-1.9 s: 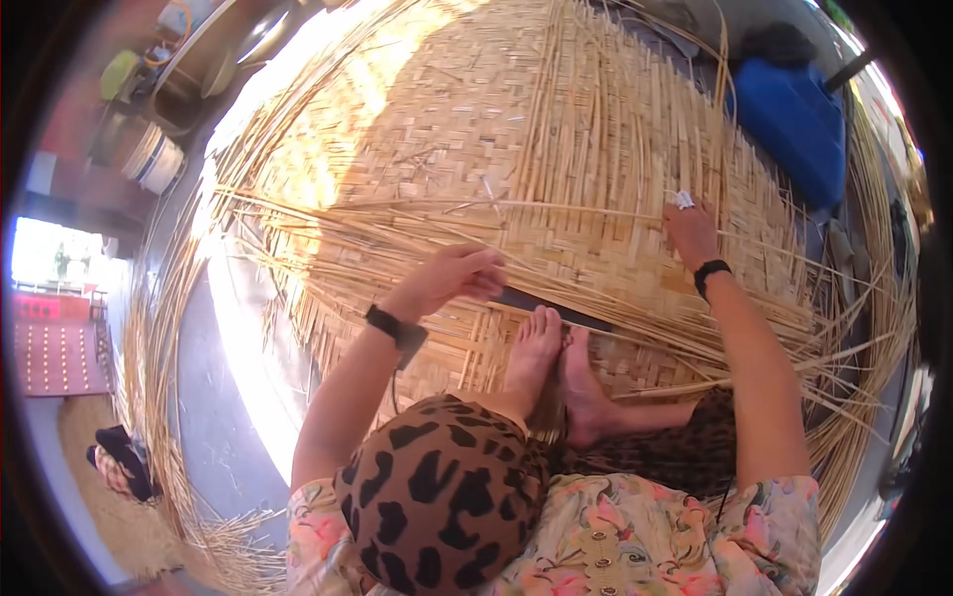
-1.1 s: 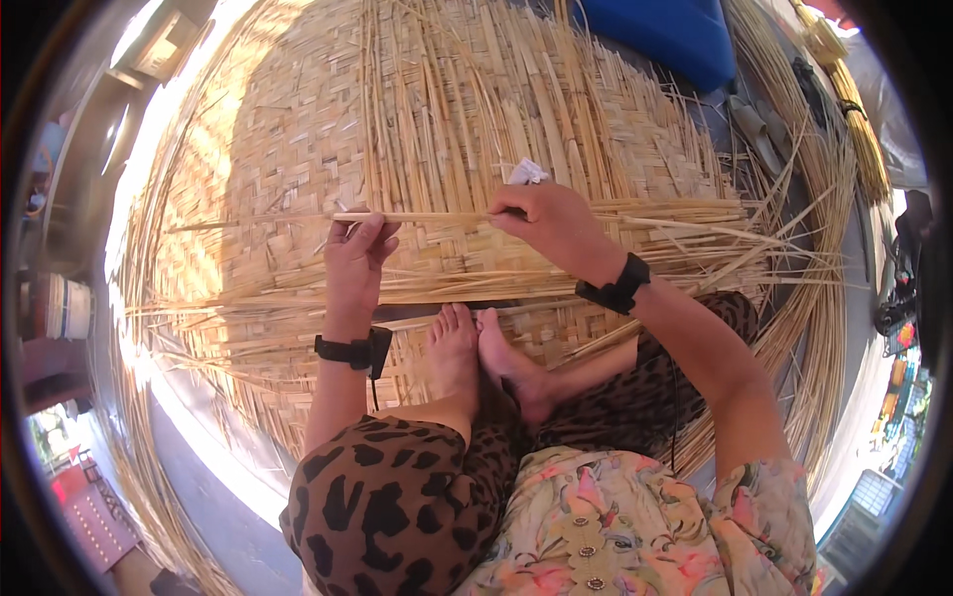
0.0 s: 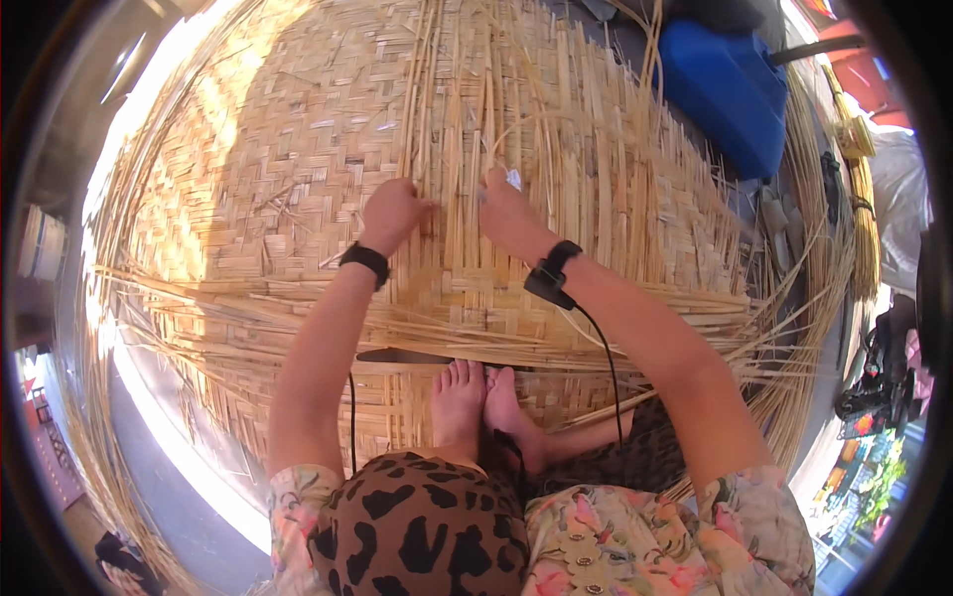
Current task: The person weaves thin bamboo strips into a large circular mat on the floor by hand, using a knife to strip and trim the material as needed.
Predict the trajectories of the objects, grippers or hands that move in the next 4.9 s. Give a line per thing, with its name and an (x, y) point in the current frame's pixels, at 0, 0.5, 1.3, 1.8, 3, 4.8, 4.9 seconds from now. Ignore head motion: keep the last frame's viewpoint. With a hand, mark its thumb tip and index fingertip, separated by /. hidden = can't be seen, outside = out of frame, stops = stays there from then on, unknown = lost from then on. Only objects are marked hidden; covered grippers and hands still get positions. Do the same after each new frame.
narrow bamboo strip: (514, 131) (497, 151) (523, 149) (512, 144) (429, 265) (586, 275) (586, 275)
left hand: (428, 201)/(414, 197) (429, 237)/(424, 228) (429, 257)/(427, 237) (370, 146)/(419, 156) (287, 240)/(290, 241) (371, 230)/(357, 203) (472, 223)/(453, 193)
right hand: (487, 204)/(484, 190) (474, 201)/(468, 189) (469, 207)/(455, 197) (474, 187)/(459, 194) (515, 270)/(520, 254) (601, 306)/(589, 302) (657, 275)/(641, 268)

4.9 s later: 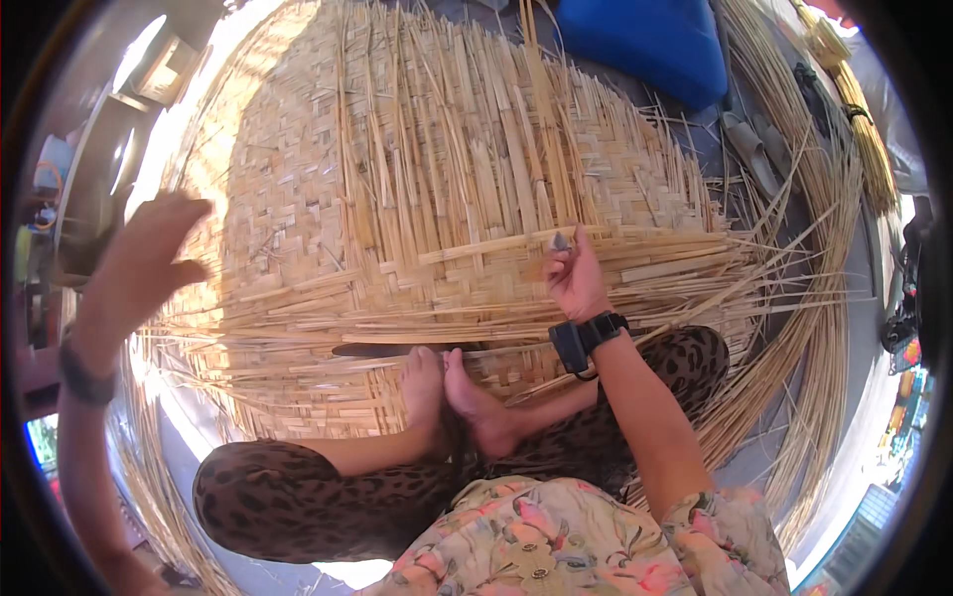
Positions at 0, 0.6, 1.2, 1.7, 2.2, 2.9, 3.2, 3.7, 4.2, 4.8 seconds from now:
narrow bamboo strip: (506, 243) (406, 211) (364, 181) (356, 193) (345, 220) (456, 250) (456, 250) (441, 196) (423, 212) (587, 235)
left hand: (345, 232)/(333, 213) (427, 203)/(414, 197) (415, 216)/(401, 210) (418, 216)/(402, 210) (395, 222)/(380, 217) (396, 228)/(359, 210) (404, 266)/(382, 223) (493, 251)/(474, 208) (487, 241)/(463, 200) (547, 237)/(521, 192)
right hand: (576, 228)/(561, 225) (460, 203)/(464, 192) (476, 230)/(472, 226) (486, 180)/(473, 197) (441, 235)/(422, 223) (493, 217)/(485, 198) (573, 182)/(568, 170) (518, 159)/(529, 157) (496, 202)/(506, 190) (677, 208)/(670, 188)

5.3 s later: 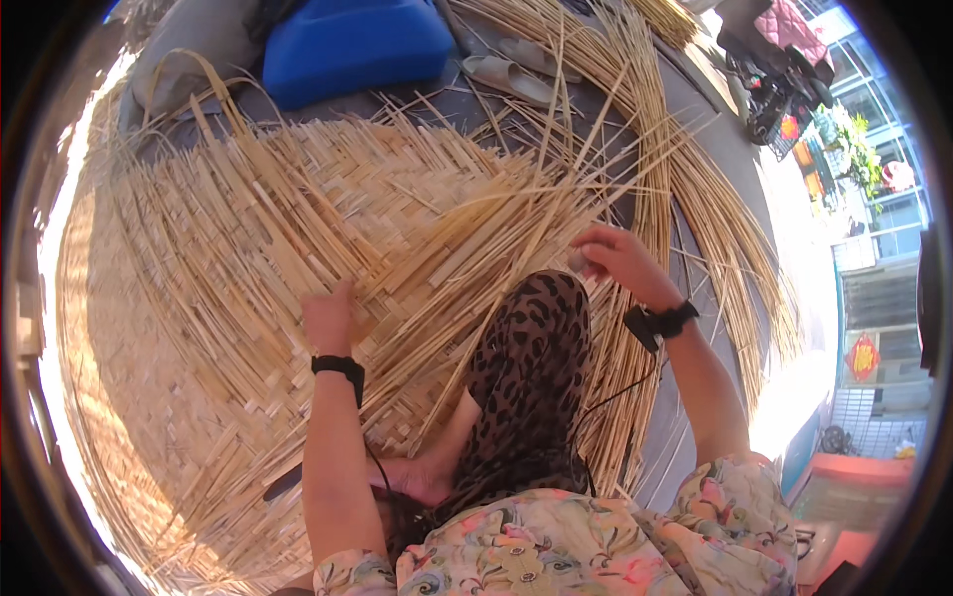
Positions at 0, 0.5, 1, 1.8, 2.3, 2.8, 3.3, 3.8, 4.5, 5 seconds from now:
wide bamboo strip: hidden (537, 252) (592, 204) (335, 452) (276, 472) (219, 532) hidden (150, 490) (275, 444) hidden
left hand: (376, 276)/(334, 249) (285, 327)/(242, 295) (166, 581)/(121, 508) (294, 491)/(311, 494) (216, 509)/(219, 499) (166, 551)/(159, 546) (131, 525)/(122, 526) (266, 508)/(281, 495) (252, 468)/(251, 458) (251, 474)/(260, 459)
right hand: (586, 245)/(574, 242) (576, 198)/(561, 203) (697, 17)/(673, 24) (371, 403)/(369, 397) (389, 386)/(386, 381) (380, 430)/(350, 421) (254, 455)/(199, 429) (299, 433)/(302, 424) (327, 430)/(329, 423) (311, 411)/(306, 407)

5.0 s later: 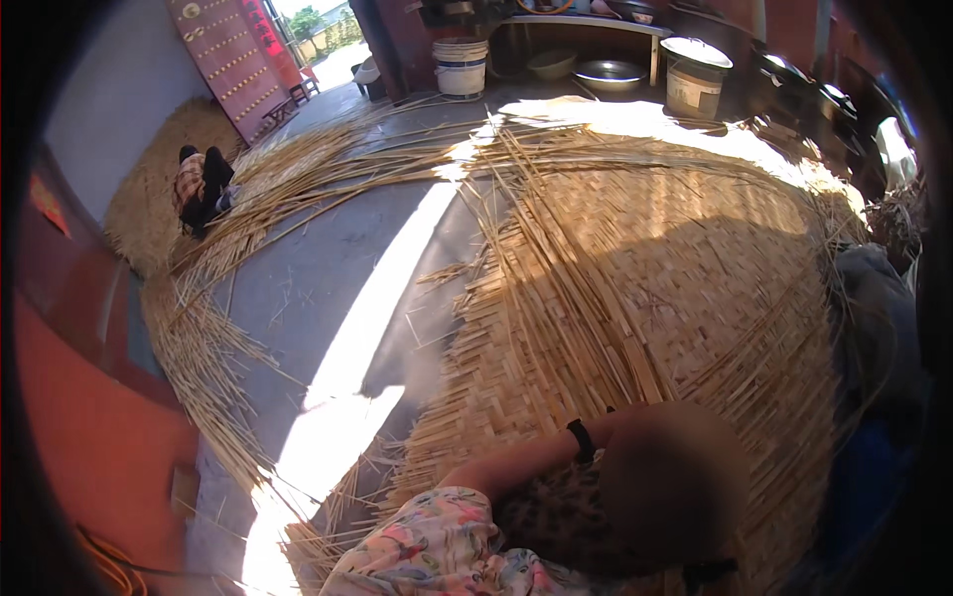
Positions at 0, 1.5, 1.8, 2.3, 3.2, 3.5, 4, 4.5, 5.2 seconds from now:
wide bamboo strip: hidden (825, 392) (825, 397) (824, 398) (821, 414) (817, 408) (797, 397) (773, 432) (827, 422)
left hand: (668, 421)/(664, 426) (727, 420)/(725, 423) (743, 389)/(739, 406) (762, 380)/(758, 408) (768, 395)/(767, 425) (772, 402)/(770, 409) (701, 290)/(709, 299) (684, 357)/(684, 358) (764, 445)/(755, 461)
right hand: (701, 499)/(701, 493) (763, 439)/(760, 432) (760, 445)/(760, 436) (755, 449)/(755, 442) (758, 453)/(750, 448) (748, 444)/(743, 439) (735, 490)/(735, 499) (729, 507)/(738, 507) (779, 473)/(784, 470)

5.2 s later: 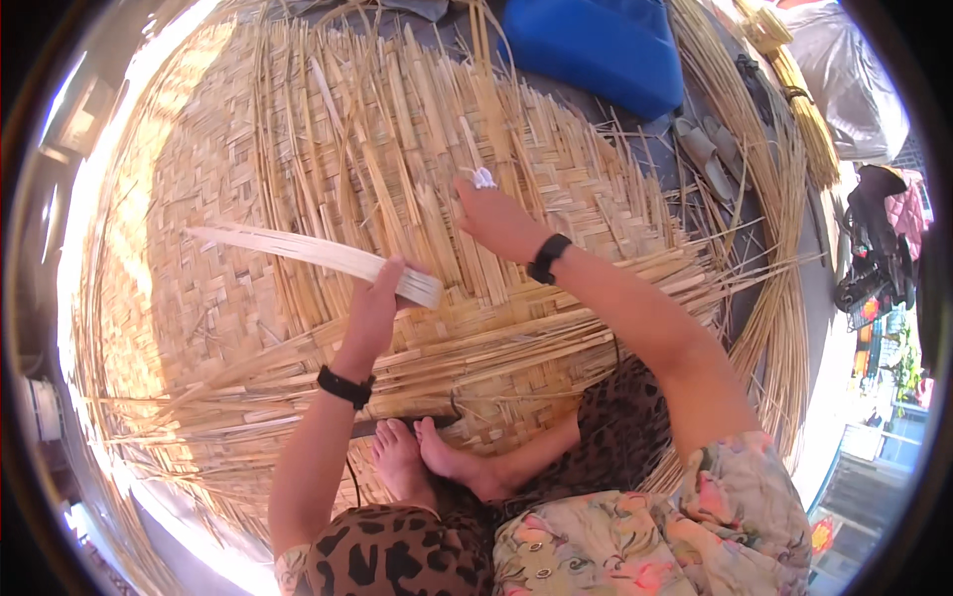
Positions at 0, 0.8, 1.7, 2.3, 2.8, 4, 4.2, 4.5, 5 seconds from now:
wide bamboo strip: (335, 256) (252, 272) (437, 314) (371, 382) (371, 382) hidden hidden hidden hidden
wide split bamboo strip: hidden hidden hidden hidden hidden (374, 337) (286, 391) (277, 223) (249, 150)
left hand: (395, 254)/(418, 268) (374, 268)/(401, 275) (458, 263)/(463, 265) (244, 369)/(252, 362) (255, 362)/(250, 352) (249, 362)/(254, 349) (188, 395)/(197, 378) (227, 334)/(242, 331) (287, 334)/(283, 332)
right hand: (462, 210)/(464, 195) (456, 248)/(470, 242) (358, 201)/(332, 173) (503, 272)/(512, 266) (504, 285)/(511, 275) (517, 264)/(521, 256) (440, 287)/(437, 267) (319, 360)/(305, 348) (319, 303)/(320, 290)

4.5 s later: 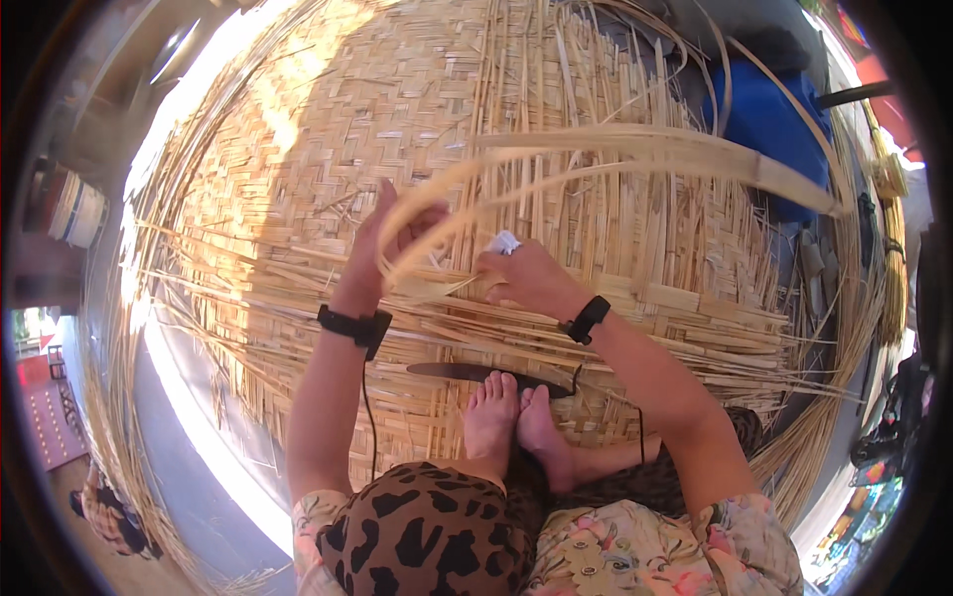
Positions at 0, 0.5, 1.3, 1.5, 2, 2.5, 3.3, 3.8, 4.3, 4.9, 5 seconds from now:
wide split bamboo strip: (596, 149) (531, 74) (569, 140) (580, 159) (504, 223) (439, 259) (537, 257) stops
left hand: (439, 213)/(448, 220) (459, 250)/(454, 246) (467, 190)/(485, 219) (484, 201)/(494, 210) (449, 187)/(453, 173) (366, 239)/(355, 227) (407, 282)/(411, 273) (495, 192)/(485, 187) (485, 192)/(479, 187) (510, 411)/(520, 402) (497, 396)/(508, 389)
right hand: (492, 287)/(484, 270) (511, 237)/(512, 227) (511, 246)/(502, 232) (512, 252)/(502, 230) (480, 262)/(465, 233) (523, 293)/(514, 259) (558, 171)/(559, 162) (610, 299)/(600, 290) (625, 366)/(623, 354) (605, 367)/(606, 360) (606, 376)/(606, 365)

